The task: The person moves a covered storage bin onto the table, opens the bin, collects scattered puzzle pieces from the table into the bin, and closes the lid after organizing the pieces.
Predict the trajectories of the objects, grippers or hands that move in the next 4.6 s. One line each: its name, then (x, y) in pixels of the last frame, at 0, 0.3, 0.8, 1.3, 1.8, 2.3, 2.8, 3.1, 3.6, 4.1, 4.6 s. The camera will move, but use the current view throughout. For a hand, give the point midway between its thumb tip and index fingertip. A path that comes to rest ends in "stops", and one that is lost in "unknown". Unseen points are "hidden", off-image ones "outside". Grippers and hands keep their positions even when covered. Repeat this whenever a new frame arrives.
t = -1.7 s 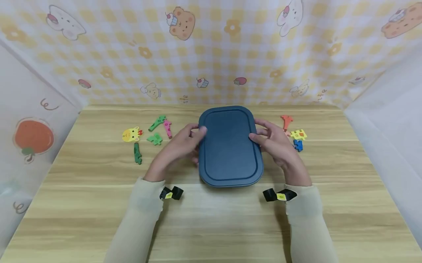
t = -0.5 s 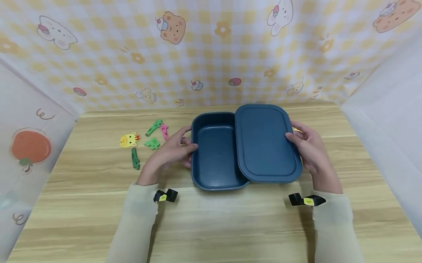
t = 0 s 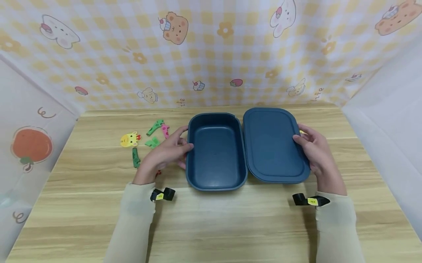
dark blue bin lid: (276, 145) (274, 146) (261, 152) (257, 156) stops
dark blue storage bin: (216, 151) (214, 152) (210, 151) (207, 151) stops
left hand: (190, 135) (188, 135) (183, 135) (181, 135) (181, 135) (181, 135) (181, 135) (181, 136) (180, 136) (180, 136) (170, 146)
right hand: (293, 129) (290, 130) (277, 135) (275, 142) (275, 143) (253, 133) (237, 131) (234, 132) (229, 132) stops

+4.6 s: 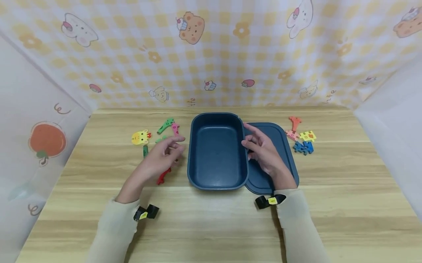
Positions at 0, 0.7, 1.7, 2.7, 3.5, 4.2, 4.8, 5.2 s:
long red puzzle piece: (164, 175) (169, 166) (172, 164) (175, 148) (186, 140) (194, 139) (207, 140) (212, 139)
left hand: (181, 144) (168, 167) (167, 166) (170, 150) (182, 141) (190, 141) (204, 140) (209, 142)

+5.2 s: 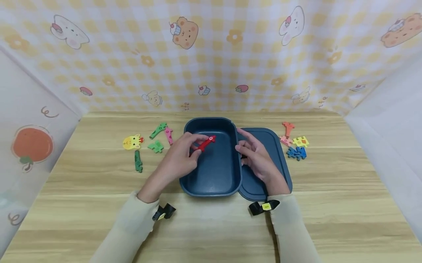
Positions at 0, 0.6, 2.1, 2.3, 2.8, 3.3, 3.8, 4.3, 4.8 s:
long red puzzle piece: (206, 144) (213, 148) (212, 159) stops
left hand: (202, 146) (211, 149) (207, 144) (199, 138) (180, 129) (174, 129) (171, 131) (173, 139) (171, 137)

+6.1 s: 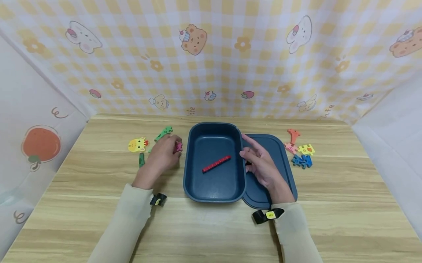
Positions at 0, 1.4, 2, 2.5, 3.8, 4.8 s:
long pink puzzle piece: (179, 148) (179, 140) (181, 137) (181, 137) (195, 135) (208, 141)
left hand: (177, 147) (174, 141) (178, 136) (180, 135) (194, 133) (208, 140)

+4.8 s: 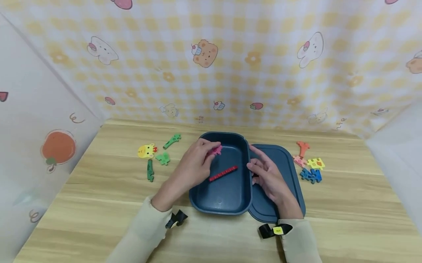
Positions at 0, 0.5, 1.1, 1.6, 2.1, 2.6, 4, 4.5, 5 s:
long pink puzzle piece: (216, 151) (217, 152) (219, 156) (220, 158) (223, 160) (224, 163) (215, 168) stops
left hand: (216, 150) (218, 152) (220, 155) (222, 158) (225, 160) (226, 163) (187, 156) (176, 154) (170, 159)

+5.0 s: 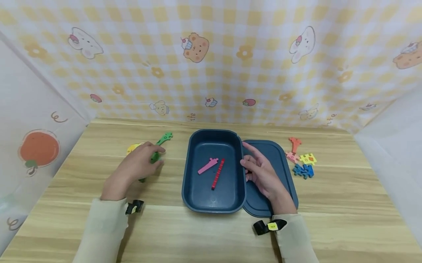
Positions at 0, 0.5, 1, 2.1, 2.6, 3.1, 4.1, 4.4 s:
short light green puzzle piece: (156, 156) (157, 157) (158, 156) (162, 158) (164, 157) (164, 155) (164, 153) (165, 150)
left hand: (162, 158) (158, 159) (158, 157) (163, 161) (164, 159) (168, 158) (170, 155) (171, 152)

